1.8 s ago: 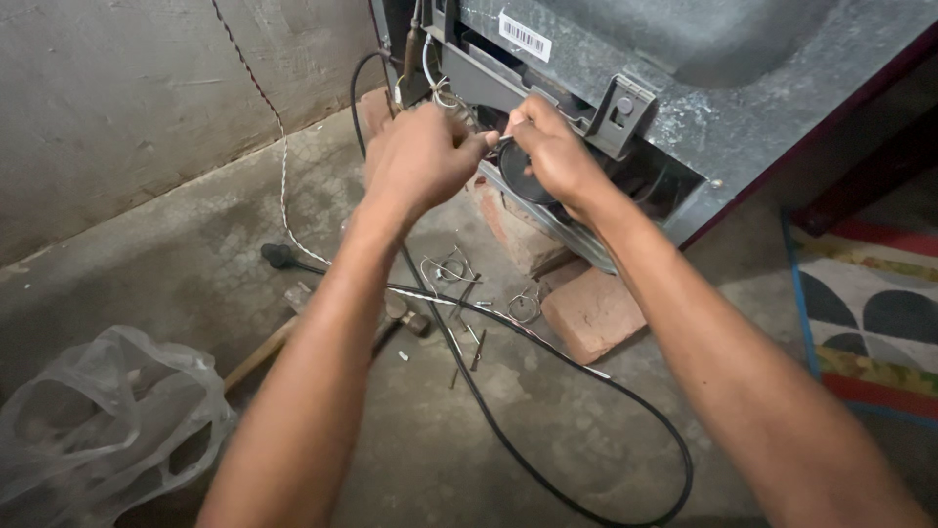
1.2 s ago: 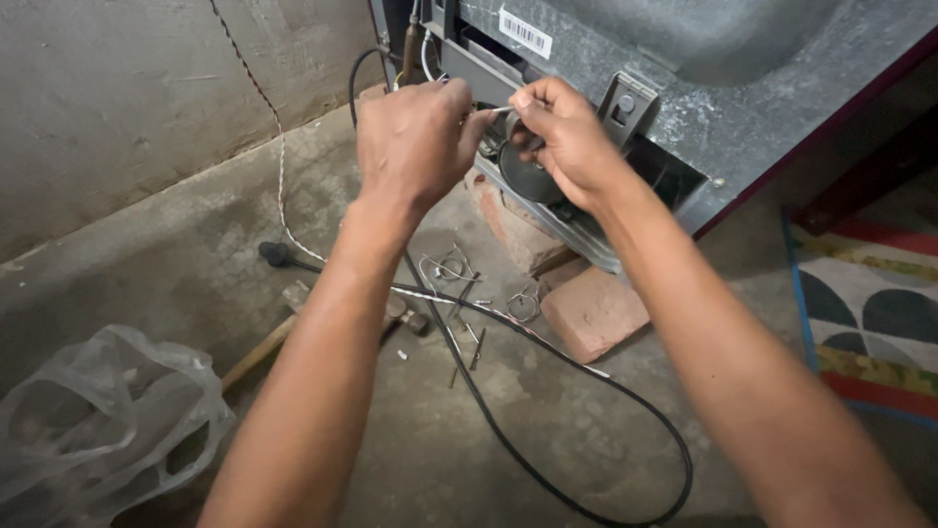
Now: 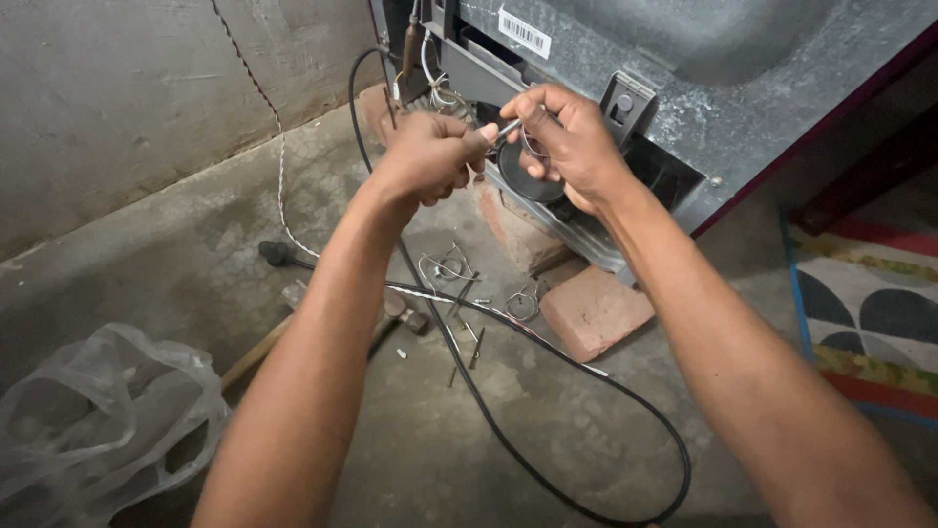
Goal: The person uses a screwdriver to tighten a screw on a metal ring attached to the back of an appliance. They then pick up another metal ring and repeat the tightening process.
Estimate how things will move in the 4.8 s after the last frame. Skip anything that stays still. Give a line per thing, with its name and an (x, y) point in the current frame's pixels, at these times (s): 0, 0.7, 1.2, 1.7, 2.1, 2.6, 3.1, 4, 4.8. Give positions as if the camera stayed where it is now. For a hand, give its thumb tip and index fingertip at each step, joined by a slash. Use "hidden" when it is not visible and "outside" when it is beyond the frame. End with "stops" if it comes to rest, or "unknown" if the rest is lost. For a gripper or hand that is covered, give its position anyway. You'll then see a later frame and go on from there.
black-handled screwdriver: (492, 139) (482, 155) (485, 150) (489, 156) (502, 132) (498, 105) (511, 108) (513, 111) (517, 122)
metal hose clamp ring: (535, 138) (537, 143) (542, 130) (551, 134) (562, 111) (554, 122) (562, 129) (561, 129) (553, 130)
left hand: (495, 129)/(476, 170) (493, 139)/(470, 175) (495, 138)/(474, 173) (500, 134)/(475, 175) (515, 107)/(498, 148) (490, 108)/(466, 135) (507, 115)/(478, 118) (507, 117)/(478, 123) (512, 119)/(496, 161)
right hand: (522, 100)/(510, 116) (525, 107)/(508, 123) (572, 71)/(516, 110) (577, 73)/(524, 115) (599, 49)/(540, 82) (556, 75)/(538, 86) (568, 72)/(551, 92) (561, 69)/(550, 97) (541, 76)/(541, 113)

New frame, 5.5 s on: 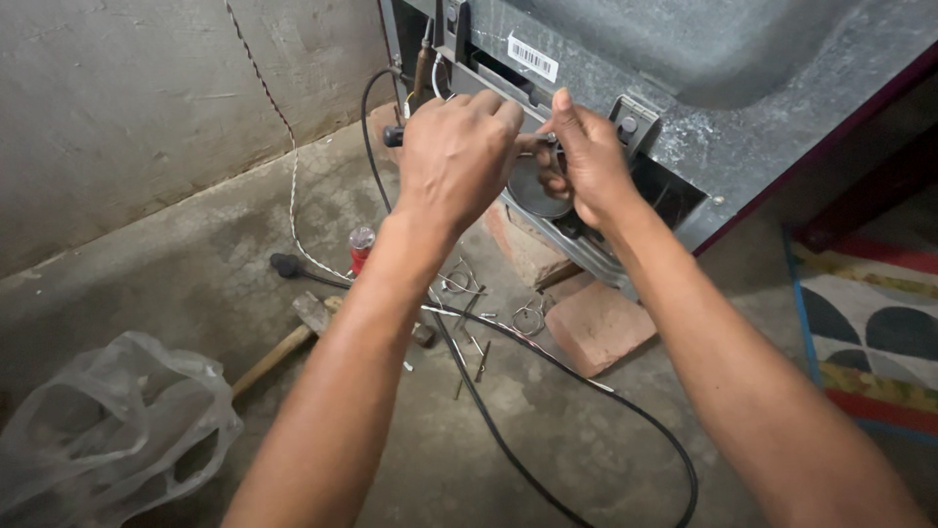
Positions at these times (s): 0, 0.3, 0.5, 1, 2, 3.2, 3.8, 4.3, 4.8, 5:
black-handled screwdriver: (519, 138) (524, 143) (525, 141) (511, 135) (513, 121) (476, 120) (493, 118) (489, 128) (490, 123) (486, 132)
metal hose clamp ring: (558, 157) (559, 158) (557, 151) (540, 151) (520, 160) (515, 145) stops
left hand: (519, 136)/(500, 132) (525, 149)/(502, 153) (525, 142)/(514, 144) (541, 132)/(536, 126) (500, 137)/(497, 129) (506, 112)/(487, 122) (510, 119)/(491, 125) (505, 135)/(495, 125) (507, 136)/(504, 125) (508, 136)/(503, 137)
right hand: (568, 93)/(548, 133) (556, 100)/(550, 130) (568, 86)/(553, 118) (573, 93)/(539, 125) (524, 121)/(510, 130) (525, 114)/(514, 124) (528, 108)/(512, 124) (525, 120)/(512, 135) stops

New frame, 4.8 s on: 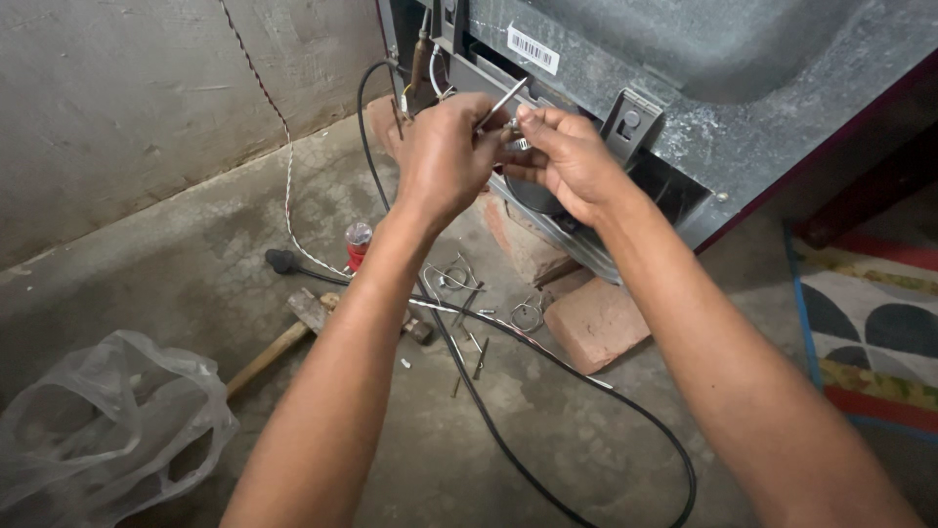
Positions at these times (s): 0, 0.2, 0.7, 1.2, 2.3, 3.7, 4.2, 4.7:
black-handled screwdriver: (490, 116) (485, 125) (485, 128) (496, 123) (506, 132) (496, 135) stops
left hand: (507, 129)/(503, 118) (507, 129)/(502, 130) (496, 141)/(496, 130) (498, 134)/(494, 123) (491, 145)/(495, 142) (473, 141)/(485, 143) stops
right hand: (527, 110)/(510, 127) (524, 112)/(508, 128) (512, 132)/(505, 138) (519, 125)/(515, 134) (550, 112)/(535, 123) (530, 131)/(533, 142) (536, 126)/(532, 134) (535, 128)/(533, 133)

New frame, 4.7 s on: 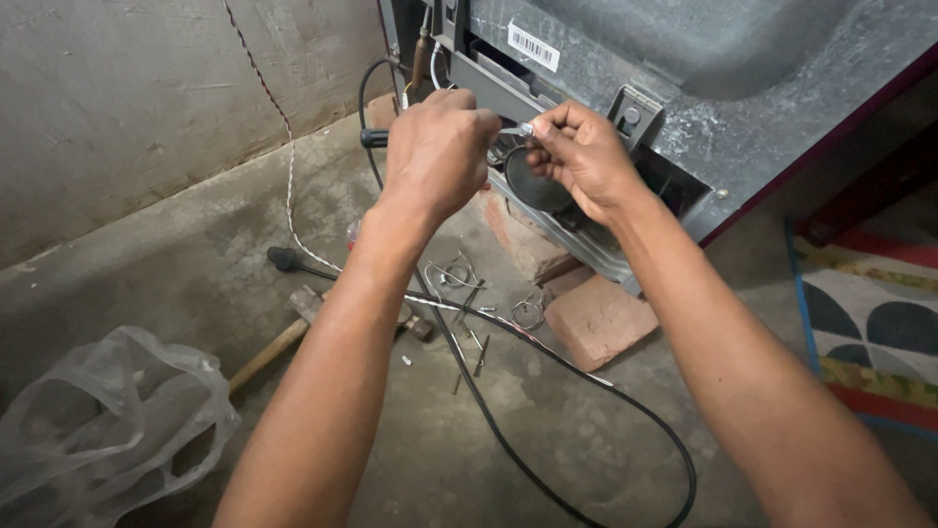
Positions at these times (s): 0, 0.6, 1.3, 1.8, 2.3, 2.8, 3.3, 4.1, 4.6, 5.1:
black-handled screwdriver: (501, 131) (505, 138) (499, 146) (498, 151) (497, 148) (496, 151) (493, 149) (488, 139) (491, 134) (500, 130)
left hand: (482, 137)/(486, 139) (488, 145)/(494, 145) (499, 140)/(499, 139) (500, 153)/(500, 147) (491, 152)/(491, 151) (495, 148)/(495, 165) (485, 161)/(490, 157) (480, 149)/(480, 140) (482, 139)/(480, 134) (478, 133)/(483, 132)
right hand: (538, 124)/(536, 129) (537, 129)/(534, 125) (530, 122)/(525, 120) (527, 131)/(521, 128) (532, 136)/(513, 123) (526, 136)/(509, 114) (528, 136)/(517, 112) (532, 137)/(516, 120) (534, 133)/(517, 124) (530, 134)/(516, 134)

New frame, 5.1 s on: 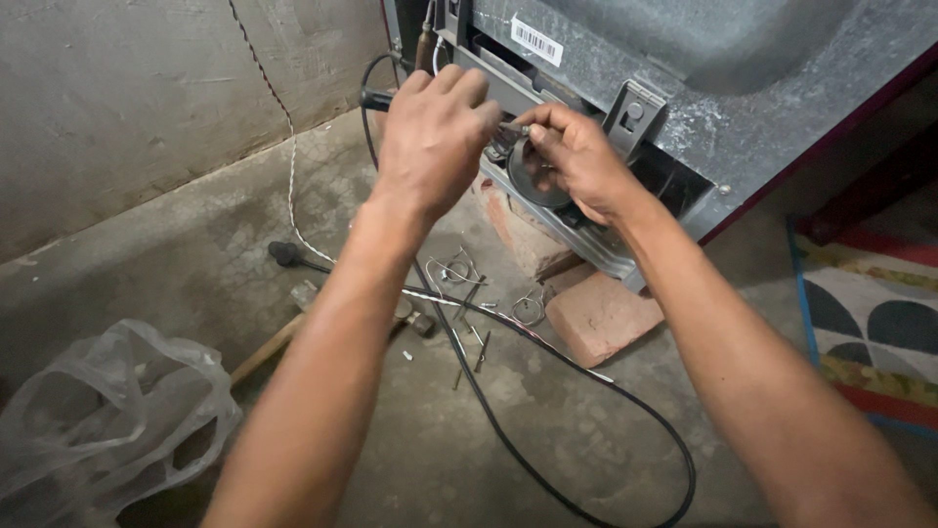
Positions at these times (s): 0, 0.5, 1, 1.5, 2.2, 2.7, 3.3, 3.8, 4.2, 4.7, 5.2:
metal hose clamp ring: (531, 151) (530, 147) (527, 152) (527, 154) (525, 150) (522, 152) (525, 140) (511, 149) (507, 148) (501, 150) (500, 141)
left hand: (478, 127)/(483, 126) (487, 133)/(482, 132) (486, 130)/(482, 134) (491, 153)/(479, 144) (498, 133)/(479, 137) (495, 141)/(484, 144) (507, 149)/(485, 149) (504, 137)/(497, 133) (496, 138)/(491, 144) (482, 149)/(485, 135) (487, 131)/(472, 135)
right hand: (530, 129)/(516, 129) (526, 130)/(509, 131) (521, 131)/(512, 140) (520, 128)/(507, 138) (525, 122)/(510, 135) (517, 129)/(504, 142) (536, 111)/(513, 123) (514, 127)/(496, 119) (507, 131)/(494, 128) (494, 160)/(488, 108) (502, 152)/(502, 105)

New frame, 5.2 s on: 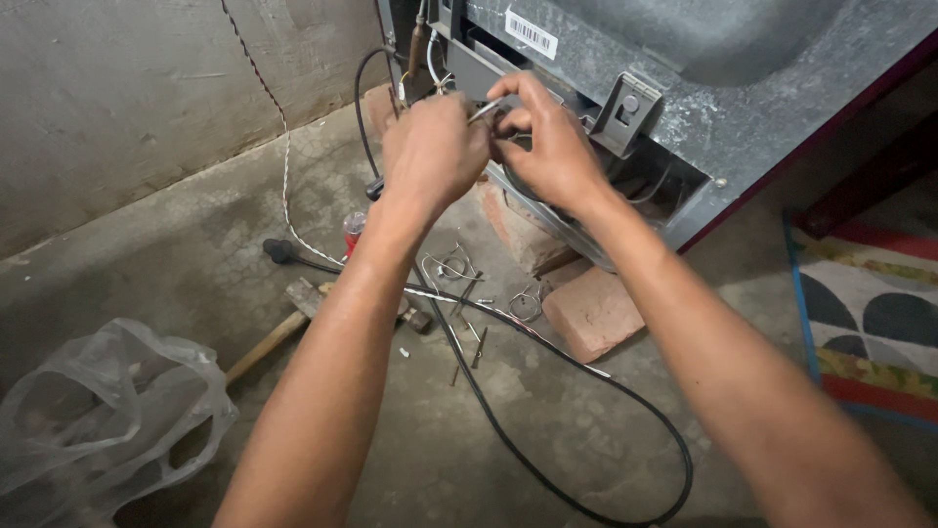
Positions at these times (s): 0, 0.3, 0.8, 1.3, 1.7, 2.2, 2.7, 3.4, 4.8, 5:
black-handled screwdriver: (476, 114) (480, 118) (482, 129) (475, 127) (483, 128) (476, 121) (472, 120) (485, 124) (471, 145) (453, 125)
left hand: (482, 123)/(467, 127) (480, 133)/(471, 130) (482, 138)/(474, 140) (487, 140)/(478, 137) (486, 129)/(469, 132) (479, 130)/(470, 128) (476, 132)/(470, 130) (481, 128)/(470, 129) (496, 149)/(482, 146) (485, 134)/(477, 141)
right hand: (497, 144)/(497, 96) (494, 147)/(496, 82) (489, 147)/(496, 83) (494, 150)/(496, 90) (489, 152)/(494, 95) (493, 145)/(490, 80) (488, 145)/(487, 72) (496, 150)/(490, 76) (501, 162)/(498, 126) (493, 148)/(495, 104)

